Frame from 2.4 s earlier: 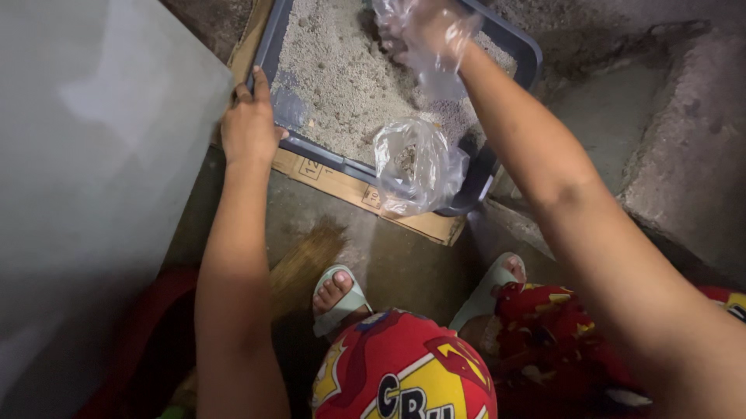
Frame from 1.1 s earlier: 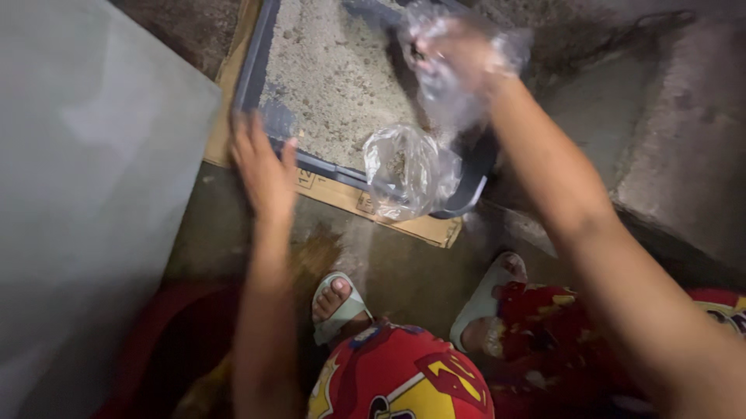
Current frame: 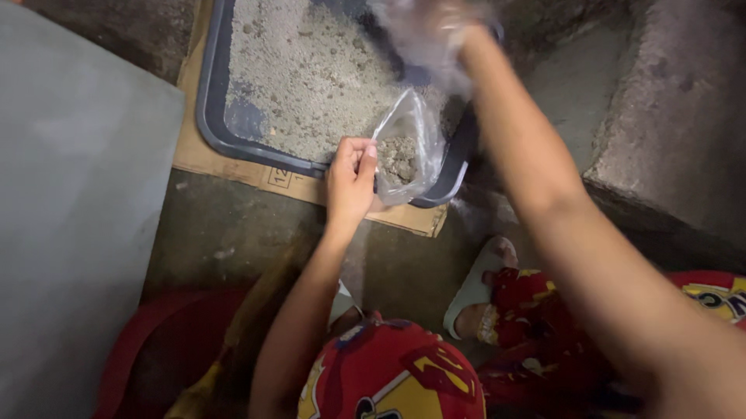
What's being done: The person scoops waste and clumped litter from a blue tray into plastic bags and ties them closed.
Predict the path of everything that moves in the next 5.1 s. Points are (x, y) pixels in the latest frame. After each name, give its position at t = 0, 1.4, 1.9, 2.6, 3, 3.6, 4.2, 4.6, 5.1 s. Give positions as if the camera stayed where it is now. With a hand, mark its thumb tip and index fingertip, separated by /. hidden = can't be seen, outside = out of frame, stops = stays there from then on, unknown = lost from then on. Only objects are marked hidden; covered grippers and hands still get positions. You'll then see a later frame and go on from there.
clear plastic bag of litter clumps: (407, 151) (418, 157) (413, 168) (413, 146) (412, 167) (418, 131) (411, 165) (421, 162) (411, 161)
left hand: (373, 151)/(372, 148) (398, 155)/(399, 152) (423, 170)/(423, 168) (405, 150)/(408, 149) (389, 145)/(394, 144) (410, 181)/(412, 173) (373, 146)/(377, 146) (388, 153)/(391, 151) (403, 162)/(406, 162)
right hand: outside (409, 106)/(401, 98) (338, 140)/(317, 128) (446, 89)/(443, 83) (420, 135)/(410, 132) (325, 144)/(324, 146) (412, 151)/(413, 138) (414, 85)/(409, 69) (327, 90)/(313, 79)

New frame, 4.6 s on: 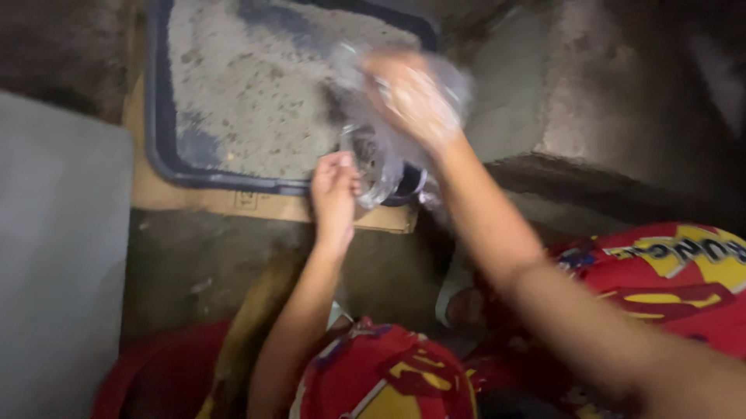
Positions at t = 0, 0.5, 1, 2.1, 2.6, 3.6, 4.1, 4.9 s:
clear plastic bag of litter clumps: (373, 163) (362, 163) (325, 163) (325, 163) (325, 163) (325, 163) (342, 181) (345, 169)
left hand: (345, 160)/(348, 158) (363, 167)/(366, 167) (270, 155)/(269, 149) (178, 169)/(153, 131) (177, 172)/(150, 135) (233, 170)/(193, 143) (387, 206)/(391, 193) (331, 154)/(336, 152)
right hand: (357, 92)/(349, 77) (276, 108)/(261, 99) (320, 71)/(314, 75) (233, 107)/(207, 88) (297, 48)/(291, 45) (342, 57)/(318, 49) (325, 142)/(304, 140) (368, 164)/(362, 145)

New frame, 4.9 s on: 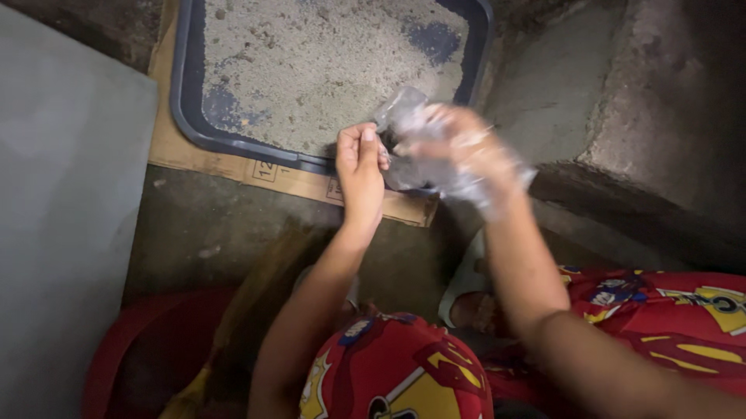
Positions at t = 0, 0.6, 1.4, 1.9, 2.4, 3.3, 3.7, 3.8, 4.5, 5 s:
left hand: (372, 134)/(376, 133) (427, 184)/(420, 168) (446, 201)/(447, 198) (442, 194)/(446, 193) (394, 187)/(400, 166) (236, 120)/(197, 80) (394, 122)/(381, 112) (409, 143)/(414, 130) (433, 188)/(432, 182) (411, 178)/(416, 167)
right hand: (413, 152)/(409, 130) (397, 70)/(415, 60) (356, 87)/(361, 52) (406, 58)/(399, 38) (387, 28)/(373, 25) outside/(360, 12) (391, 34)/(372, 16) (396, 36)/(377, 21) (323, 106)/(320, 50) (334, 41)/(326, 24)

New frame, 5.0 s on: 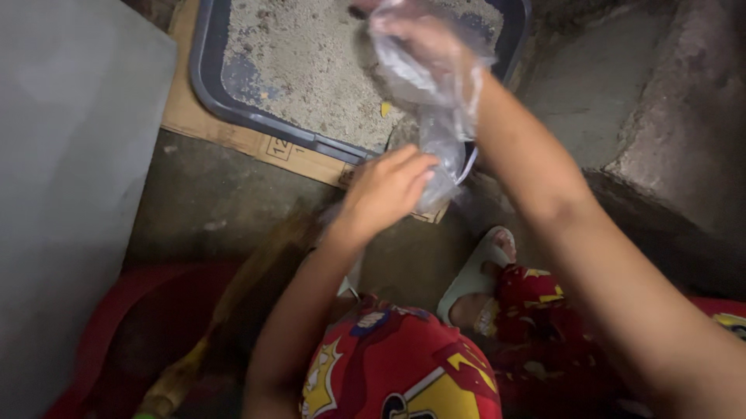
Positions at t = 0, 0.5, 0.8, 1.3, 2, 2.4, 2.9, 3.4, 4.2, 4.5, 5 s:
clear plastic bag of litter clumps: (432, 157) (418, 171) (418, 171) (418, 171) (418, 171) (418, 171) (418, 171) (449, 161) (447, 149) (442, 159) (434, 165)
left hand: (430, 174)/(436, 164) (232, 96)/(196, 51) (234, 100)/(184, 46) (244, 103)/(193, 51) (244, 102)/(199, 54) (247, 101)/(200, 52) (357, 148)/(327, 118) (411, 154)/(404, 157) (440, 175)/(432, 179) (442, 203)/(432, 186) (411, 184)/(432, 173)
right hand: (366, 20)/outside (351, 119)/(328, 87) (332, 59)/(324, 16) (252, 22)/(257, 12) (285, 10)/(280, 5) (283, 7)/outside (448, 58)/(440, 48) (519, 122)/(509, 118) (542, 100)/(533, 65) (454, 52)/(443, 41) (429, 90)/(428, 55)

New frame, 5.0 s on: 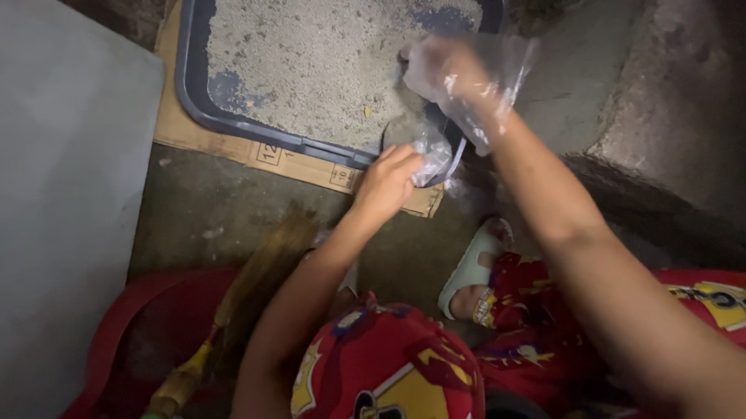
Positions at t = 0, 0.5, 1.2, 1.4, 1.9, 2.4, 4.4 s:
clear plastic bag of litter clumps: (417, 148) (406, 153) (403, 166) (406, 154) (414, 171) (403, 148) (407, 156)
left hand: (404, 173)/(423, 161) (403, 179)/(421, 154) (412, 189)/(421, 170) (411, 185)/(419, 168) (415, 190)/(419, 168) (407, 180)/(414, 161) (429, 185)/(418, 174)
right hand: (418, 81)/(414, 47) (366, 86)/(365, 53) (329, 112)/(322, 103) (350, 79)/(330, 59) (293, 98)/(266, 69) (347, 26)/(339, 16) (412, 74)/(388, 77)

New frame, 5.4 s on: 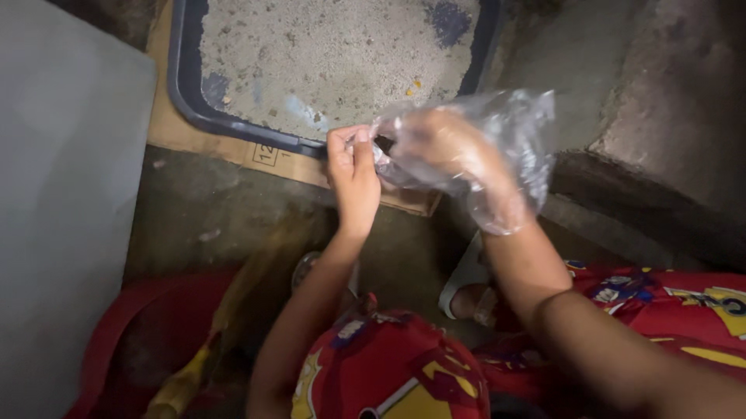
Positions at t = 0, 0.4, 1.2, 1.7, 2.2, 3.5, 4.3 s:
clear plastic bag of litter clumps: (396, 159) (399, 146) (396, 144) (402, 148) (392, 154) stops
left hand: (362, 136)/(365, 133) (405, 157)/(389, 135) (407, 182)/(410, 146) (408, 166)/(401, 142) (346, 130)/(359, 123) (391, 145)/(405, 142) (408, 154)/(411, 145)
right hand: (438, 145)/(401, 134) (337, 17)/(320, 32) outside/(297, 17) outside/(334, 7) (408, 147)/(400, 148) (325, 52)/(321, 34) outside

